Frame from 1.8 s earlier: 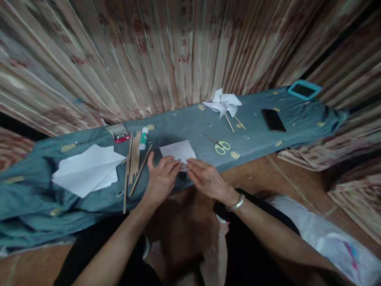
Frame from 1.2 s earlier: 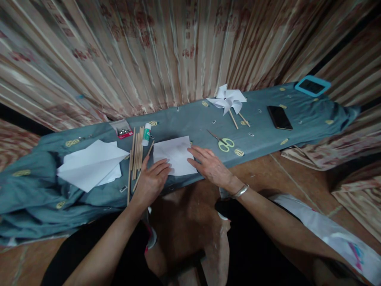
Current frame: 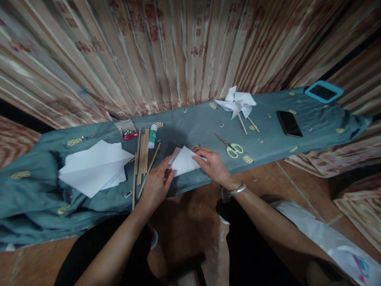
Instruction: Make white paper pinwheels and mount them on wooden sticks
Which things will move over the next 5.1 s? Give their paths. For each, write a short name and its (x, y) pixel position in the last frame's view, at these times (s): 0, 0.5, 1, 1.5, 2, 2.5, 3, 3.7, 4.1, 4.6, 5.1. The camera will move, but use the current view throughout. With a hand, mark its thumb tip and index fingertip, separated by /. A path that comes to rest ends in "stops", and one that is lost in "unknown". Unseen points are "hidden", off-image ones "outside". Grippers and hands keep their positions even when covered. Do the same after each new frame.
left hand: (174, 170)/(172, 157) (185, 183)/(189, 169) (185, 185)/(187, 168) (184, 185)/(187, 168) (184, 186)/(186, 168) (185, 186)/(187, 168) (184, 187)/(187, 169) (163, 207)/(166, 186) (165, 206)/(167, 185) (169, 205)/(163, 183) (175, 163)/(177, 158)
right hand: (193, 156)/(192, 158) (188, 155)/(188, 154) (187, 153)/(186, 154) (186, 152)/(186, 154) (186, 153)/(186, 152) (188, 166)/(189, 150) (208, 160)/(210, 146) (211, 161)/(210, 148) (212, 153)/(203, 153) (205, 160)/(205, 160) (215, 156)/(216, 156)

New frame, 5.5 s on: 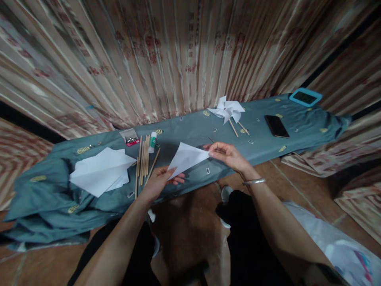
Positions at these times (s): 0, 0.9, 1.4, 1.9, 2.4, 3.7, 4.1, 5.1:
white square paper sheet: (187, 157) (182, 152) (172, 148) (152, 138) (155, 139) (162, 142) (163, 143) (167, 145)
scissors with pale green handles: hidden (222, 149) (203, 155) (191, 169) (190, 172) stops
left hand: (180, 167)/(181, 173) (171, 156)/(168, 154) (161, 153)/(158, 151) (143, 147)/(140, 144) (148, 148)/(144, 147) (153, 152)/(150, 150) (153, 152)/(151, 151) (157, 154)/(154, 152)
right hand: (208, 154)/(209, 154) (225, 153)/(225, 150) (206, 164)/(202, 156) (195, 174)/(189, 169) (190, 182)/(184, 175) (193, 183)/(185, 175) (192, 184)/(185, 176) (190, 184)/(184, 177)

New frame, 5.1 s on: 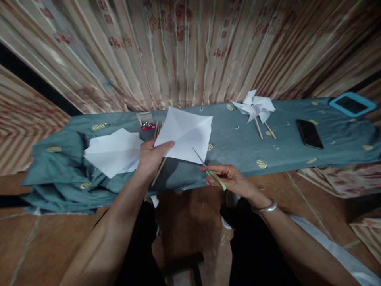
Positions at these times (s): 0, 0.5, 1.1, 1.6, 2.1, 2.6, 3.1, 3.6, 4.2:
white square paper sheet: (186, 135) (188, 136) (190, 140) (192, 139) (192, 140) (192, 140) (180, 134) (206, 166) (208, 138)
scissors with pale green handles: (208, 169) (208, 169) (210, 169) (211, 170) (211, 170) (211, 170) (228, 168) (229, 157) (230, 144)
left hand: (175, 143)/(171, 140) (178, 145)/(174, 142) (180, 148)/(177, 144) (182, 149)/(178, 145) (182, 149)/(178, 145) (182, 149)/(178, 145) (173, 144)/(169, 140) (192, 165)/(189, 164) (198, 150)/(197, 147)
right hand: (207, 182)/(199, 172) (207, 181)/(200, 172) (207, 182)/(200, 174) (208, 181)/(200, 175) (207, 180)/(201, 176) (207, 180)/(201, 175) (227, 179)/(220, 172) (220, 160)/(221, 146) (219, 147)/(224, 139)

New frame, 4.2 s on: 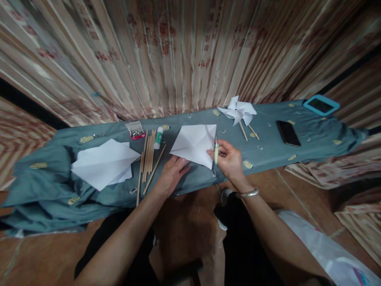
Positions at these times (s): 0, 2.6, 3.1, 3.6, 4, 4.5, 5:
white square paper sheet: (196, 145) hidden (169, 143) (174, 144) (174, 145) (177, 146) (180, 146)
scissors with pale green handles: (216, 149) (194, 174) (194, 174) (194, 174) (195, 174) stops
right hand: (206, 152)/(211, 144) (189, 184)/(189, 181) (189, 184)/(189, 181) (189, 184)/(189, 181) (189, 184)/(189, 181) stops

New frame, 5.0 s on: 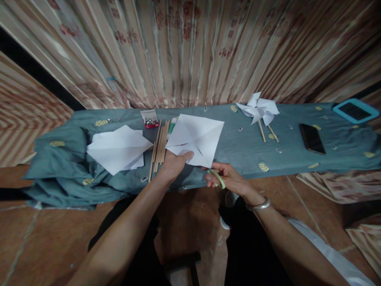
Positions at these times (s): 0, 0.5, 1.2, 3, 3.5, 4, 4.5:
white square paper sheet: (195, 139) (194, 138) (195, 138) (198, 147) (210, 161) (204, 137) (186, 134)
scissors with pale green handles: (212, 171) (212, 170) (211, 169) (246, 147) (234, 148) (234, 145) (221, 157)
left hand: (193, 152)/(188, 140) (193, 152)/(188, 139) (193, 151)/(186, 138) (192, 157)/(186, 144) (204, 164)/(201, 156) (206, 151)/(205, 148) (179, 137)/(178, 133)
right hand: (203, 180)/(201, 173) (205, 176)/(202, 174) (203, 179)/(204, 176) (241, 147)/(234, 147) (224, 155)/(226, 151) (221, 145)/(225, 143) (214, 155)/(210, 159)

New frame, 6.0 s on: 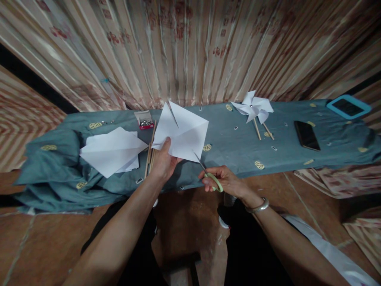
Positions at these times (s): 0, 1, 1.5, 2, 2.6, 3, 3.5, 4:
white square paper sheet: (180, 133) (185, 136) (188, 138) (191, 140) (190, 140) (177, 135) (197, 145) (200, 148)
scissors with pale green handles: (207, 173) (206, 172) (207, 170) (208, 171) (207, 171) (228, 158) (229, 149) (248, 139)
left hand: (172, 137)/(171, 130) (175, 140)/(177, 135) (178, 142)/(181, 137) (179, 143)/(183, 139) (180, 142)/(182, 138) (168, 136)/(166, 129) (191, 148)/(187, 139) (190, 148)/(185, 147)
right hand: (201, 181)/(200, 182) (200, 178)/(199, 179) (200, 177)/(200, 180) (200, 176)/(200, 179) (199, 176)/(200, 180) (223, 160)/(217, 163) (213, 150)/(217, 150) (231, 140)/(233, 138)

